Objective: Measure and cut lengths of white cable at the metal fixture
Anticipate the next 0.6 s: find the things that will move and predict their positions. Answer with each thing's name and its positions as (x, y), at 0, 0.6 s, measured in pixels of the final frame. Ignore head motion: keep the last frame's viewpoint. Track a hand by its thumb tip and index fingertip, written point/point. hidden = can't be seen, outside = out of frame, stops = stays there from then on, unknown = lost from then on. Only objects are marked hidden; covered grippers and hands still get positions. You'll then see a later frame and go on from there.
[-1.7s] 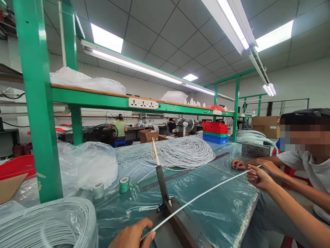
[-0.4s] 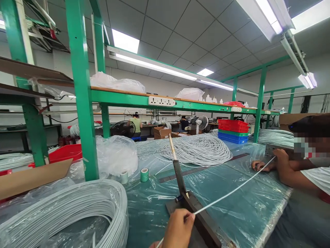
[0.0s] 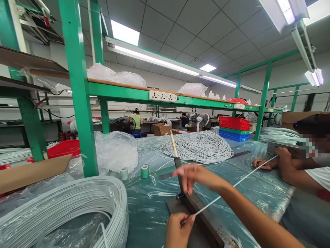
left hand: (196, 213)/(194, 230) (192, 215)/(187, 228)
right hand: (182, 171)/(175, 177) (174, 132)/(171, 143)

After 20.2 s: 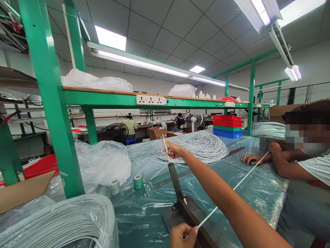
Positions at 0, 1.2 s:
metal cutter lever with wooden handle: (173, 172) (208, 216)
right hand: (168, 140)/(165, 152) (253, 243)/(230, 222)

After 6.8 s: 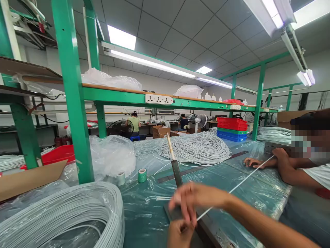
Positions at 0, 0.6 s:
white cable: (221, 204) (211, 203)
right hand: (176, 194)/(172, 200) (170, 135)/(168, 146)

